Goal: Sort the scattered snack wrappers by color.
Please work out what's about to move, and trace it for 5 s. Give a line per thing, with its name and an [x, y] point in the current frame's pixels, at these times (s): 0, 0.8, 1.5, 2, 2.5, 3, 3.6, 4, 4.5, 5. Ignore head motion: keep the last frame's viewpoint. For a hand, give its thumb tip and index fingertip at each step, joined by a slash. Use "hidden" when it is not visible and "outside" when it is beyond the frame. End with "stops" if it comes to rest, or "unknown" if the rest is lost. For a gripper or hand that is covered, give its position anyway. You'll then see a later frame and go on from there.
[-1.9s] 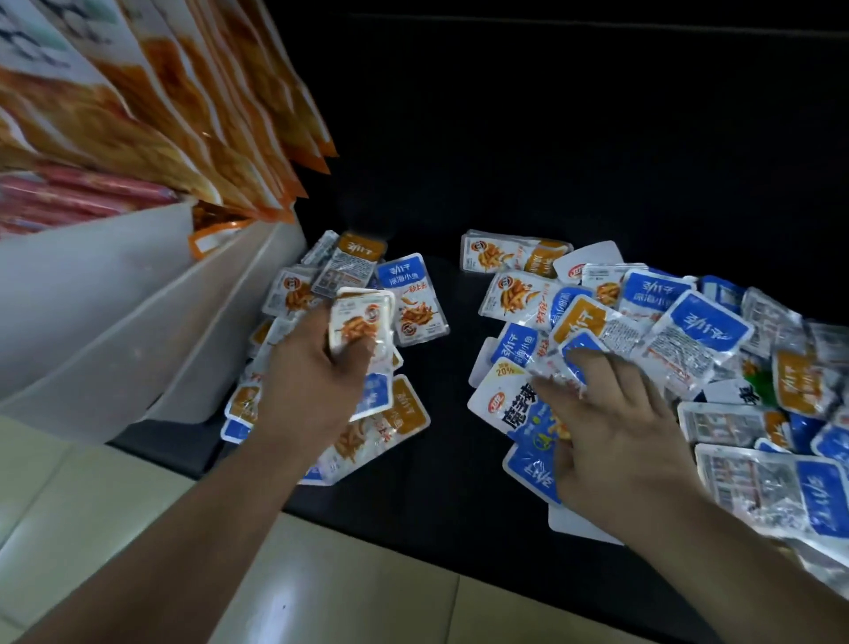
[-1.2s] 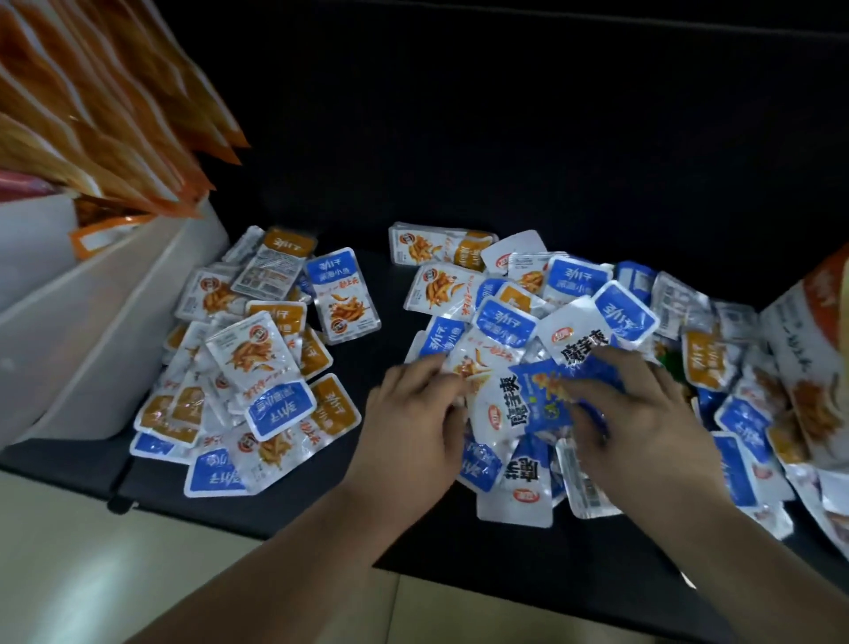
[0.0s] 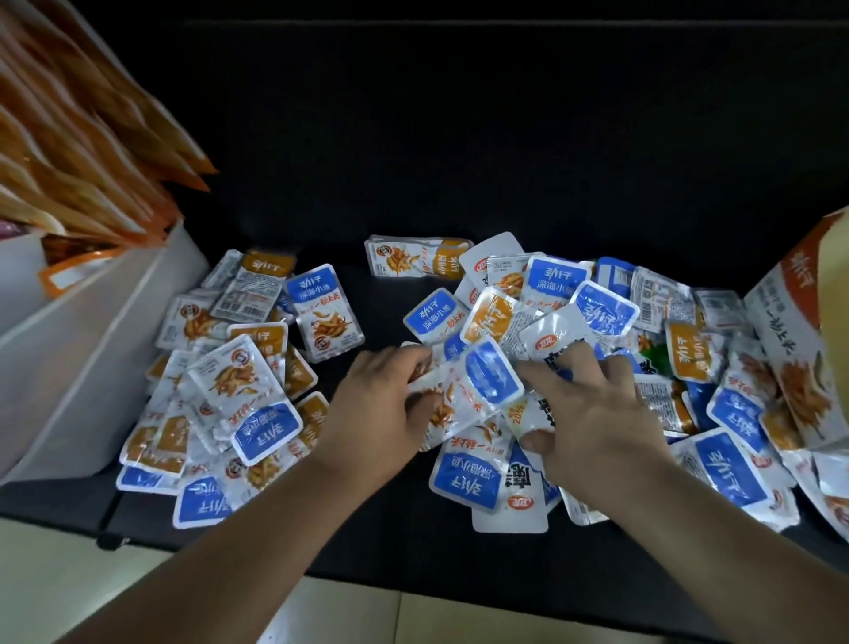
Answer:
large blue konjac snack pouch: [564, 351] [575, 347] [586, 379] [573, 363] [499, 388] [424, 393] [483, 353] stops
bunch of blue and white fish snack packets: [464, 385] [388, 374] [239, 354] [207, 388] [207, 388] [207, 388] [207, 388] [207, 388] [184, 409] [126, 387]
small blue and white fish snack packet: [474, 458] [474, 458] [474, 458] [472, 429] [427, 409] [388, 417] [296, 375] [258, 343] [307, 296] [307, 296]
pair of blue and white fish snack packets: hidden hidden [421, 321] [421, 321] [421, 321] [421, 321] [421, 321] [422, 335] [438, 315] [401, 368]
left hand: [439, 397]/[430, 349] [389, 377]/[375, 361] [248, 403]/[196, 340] [496, 457]/[464, 418] [417, 418]/[429, 412] [376, 426]/[382, 412] [282, 386]/[278, 369] [330, 413]/[319, 368] [350, 398]/[320, 357] [326, 533]/[302, 473]
right hand: [515, 427]/[511, 350] [540, 429]/[545, 387] [440, 482]/[458, 399] [560, 402]/[576, 343] [518, 358]/[530, 331] [470, 364]/[488, 323] [439, 430]/[448, 364] [445, 416]/[469, 376] [470, 328]/[473, 334] [459, 344]/[461, 360]

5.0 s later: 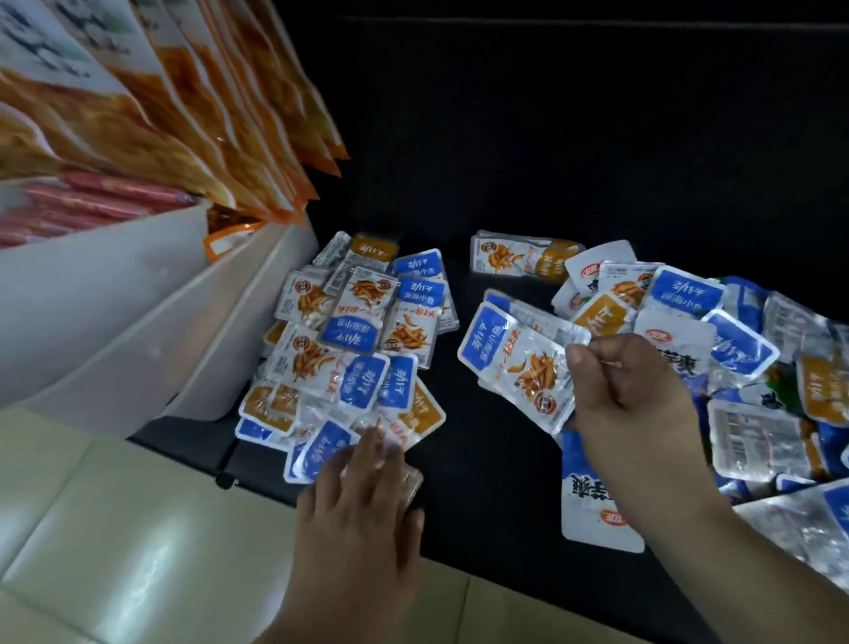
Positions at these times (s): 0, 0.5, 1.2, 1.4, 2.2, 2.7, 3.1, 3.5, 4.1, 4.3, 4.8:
large blue konjac snack pouch: [677, 359] [677, 359] [677, 359] [677, 359] [677, 359] [677, 359] [677, 359] [698, 389] [761, 383] [783, 374] [813, 364]
pair of blue and white fish snack packets: [523, 365] [500, 397] [354, 334] [342, 341] [354, 333] [354, 333] hidden hidden hidden hidden hidden
stack of orange and white fish snack packets: [525, 256] [525, 256] [525, 256] [525, 256] [525, 278] [509, 361] [345, 313] [389, 326] stops
small orange and silver snack packet: [604, 319] [604, 319] [604, 319] [604, 319] [604, 319] [604, 319] [604, 319] [604, 319] [629, 365] [579, 321] [539, 322]
small orange and silver snack packet: [584, 385] [584, 385] [584, 385] [584, 385] [584, 385] [584, 385] [584, 385] [584, 385] [584, 385] [584, 385] [576, 434]
large blue konjac snack pouch: [521, 378] [521, 378] [521, 378] [521, 378] [521, 378] [521, 378] [521, 378] [536, 376] [537, 380] stops
left hand: [419, 510]/[396, 450] [388, 455]/[406, 422] [353, 358]/[348, 318] [336, 368]/[328, 323] [517, 276]/[517, 263] [510, 356]/[496, 330] [348, 335]/[332, 291] [583, 416]/[554, 330] [609, 368]/[605, 360] [550, 327]/[545, 321] [514, 329]/[501, 315]
right hand: [579, 349]/[579, 365] [537, 401]/[548, 408] [494, 408]/[504, 397] [569, 429]/[576, 397] [606, 374]/[614, 327] [533, 342]/[552, 295] [536, 365]/[529, 346] [627, 433]/[653, 352] [688, 423]/[741, 358] [730, 417]/[757, 343] [565, 455]/[586, 385]

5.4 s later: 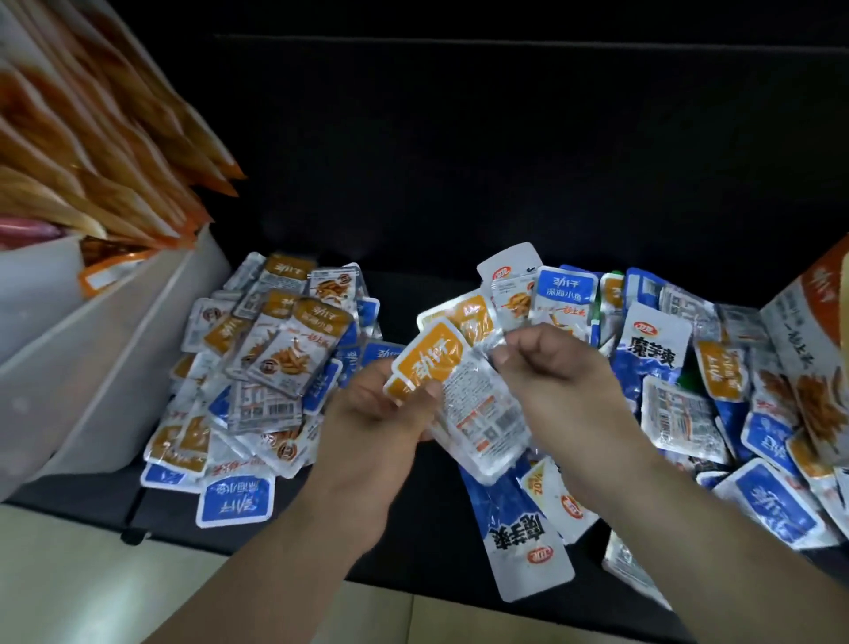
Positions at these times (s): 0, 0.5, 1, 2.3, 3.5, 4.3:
small orange and silver snack packet: [462, 398] [469, 438] [493, 436] [423, 384] hidden hidden
small orange and silver snack packet: [464, 332] [447, 362] [471, 366] hidden hidden hidden
small blue and silver snack packet: [683, 420] [596, 386] [613, 368] [463, 397] [178, 378] [178, 378]
small blue and white fish snack packet: [561, 304] [561, 304] [561, 304] [457, 478] [217, 333] [217, 333]
large blue konjac snack pouch: hidden hidden hidden hidden [455, 388] [477, 388]
left hand: [437, 387]/[441, 378] [445, 415]/[443, 387] [475, 416]/[470, 389] [409, 381]/[429, 367] [376, 412]/[390, 375] [412, 419]/[409, 381]
right hand: [497, 351]/[487, 357] [574, 389]/[581, 336] [599, 362]/[614, 343] [462, 365]/[467, 354] [456, 423]/[464, 379] [516, 447]/[520, 389]

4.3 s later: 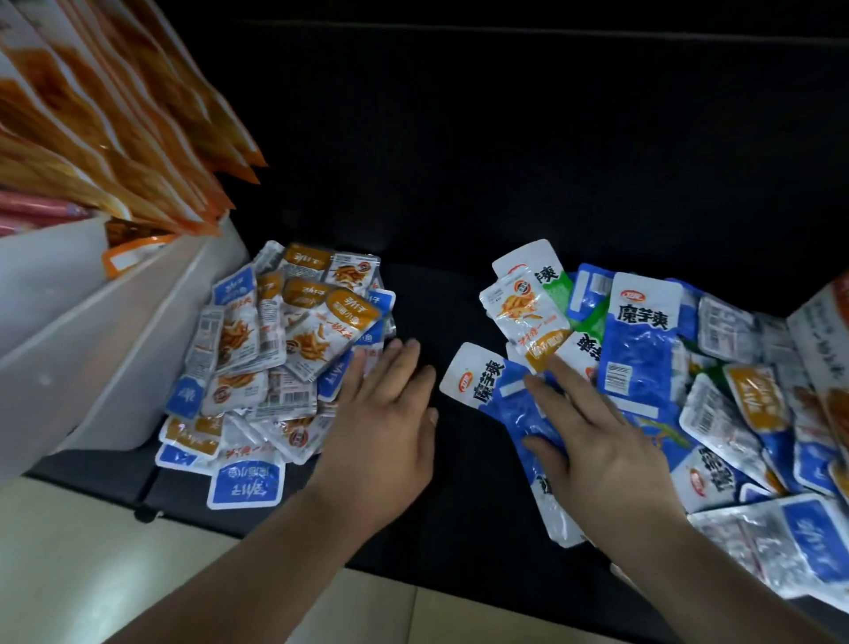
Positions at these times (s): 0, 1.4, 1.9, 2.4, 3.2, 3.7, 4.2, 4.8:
large blue konjac snack pouch: [494, 385] [494, 414] stops
bunch of blue and orange fish snack packets: [776, 425] [790, 434] [824, 422] [795, 411] [662, 375] [658, 404] [645, 373] [656, 361]
small orange and white fish snack packet: [529, 319] [529, 319] [529, 319] [529, 319] [529, 319] [529, 319] [536, 325] [498, 300]
left hand: [428, 413]/[426, 375] [762, 437]/[762, 399] outside/[811, 422] [772, 408]/[759, 399] [632, 408]/[630, 415] [643, 431]/[663, 427] [546, 325]/[500, 294] [485, 289]/[478, 282]
right hand: [531, 446]/[538, 388] outside outside outside [733, 529]/[749, 485] [670, 398]/[705, 362] [661, 358]/[695, 323] [661, 356]/[676, 394]

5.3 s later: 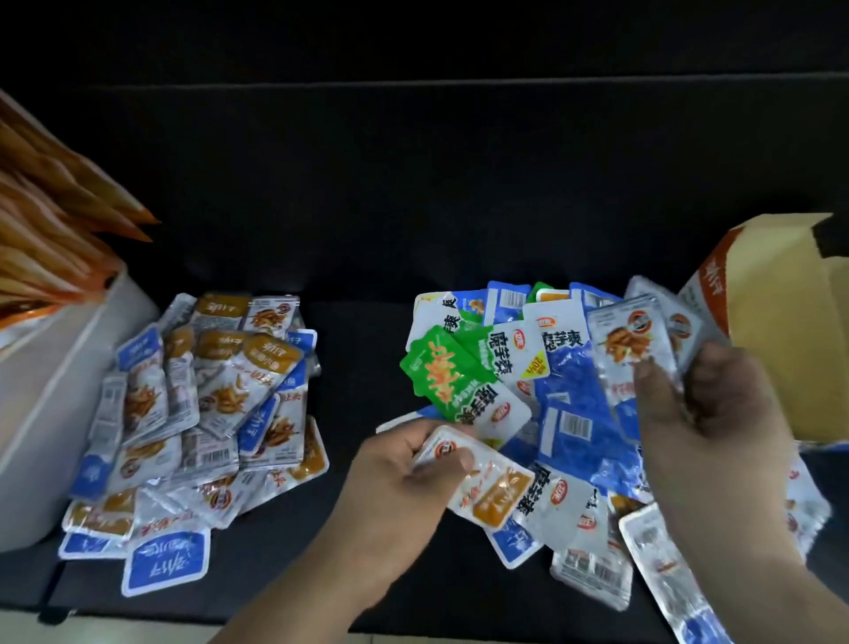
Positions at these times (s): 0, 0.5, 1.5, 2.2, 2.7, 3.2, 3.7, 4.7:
stack of orange and white fish snack packets: [245, 385] [245, 385] [245, 385] [245, 385] [340, 364] [310, 355] stops
bunch of blue and orange fish snack packets: [639, 359] [546, 407] [293, 484] [289, 478] [283, 492] [276, 506] [270, 520] [270, 520]
small orange and white fish snack packet: [475, 477] [470, 471] [237, 488] [185, 498] [183, 523] [183, 523] [183, 523] hidden
green konjac snack pouch: [463, 385] [463, 385] [463, 385] [463, 385] [463, 385] [463, 385] [455, 390] [393, 377]
left hand: [466, 452]/[485, 442] [470, 431]/[465, 410] [256, 515]/[227, 460] [283, 540]/[309, 501] [354, 490]/[367, 416] [343, 438]/[343, 407] [569, 552]/[558, 442] [702, 561]/[723, 471]
right hand: [645, 365]/[660, 361] [561, 401]/[558, 419] [359, 495]/[351, 474] [392, 510]/[380, 498] [403, 454]/[395, 427] [479, 449]/[471, 422] [624, 567]/[658, 411] [737, 515]/[745, 458]

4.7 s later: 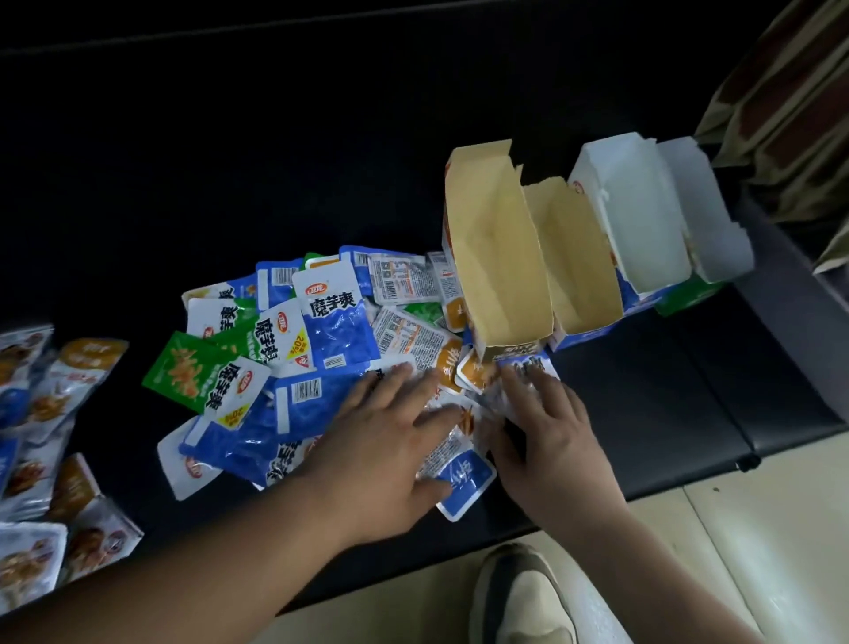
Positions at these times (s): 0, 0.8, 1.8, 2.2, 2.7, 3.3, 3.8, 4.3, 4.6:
bunch of orange and silver snack packets: [422, 348] [410, 378] [415, 392] [370, 429] [306, 451] [321, 454] [325, 444] [227, 396] [122, 445]
large blue konjac snack pouch: [524, 372] [534, 380] [572, 392] stops
left hand: [457, 472]/[471, 388] [437, 448]/[408, 405] [370, 337]/[385, 367] [385, 427]/[379, 394] [303, 442]/[292, 420] [317, 443]/[304, 426] [324, 432]/[318, 412] [230, 401]/[227, 394] [140, 452]/[150, 419]
right hand: [486, 423]/[501, 370] [489, 436]/[495, 403] [455, 372]/[444, 389] [389, 384]/[419, 404] [433, 381]/[428, 347] [457, 435]/[475, 382] [412, 417]/[426, 380] [347, 384]/[371, 342] [158, 429]/[153, 389]

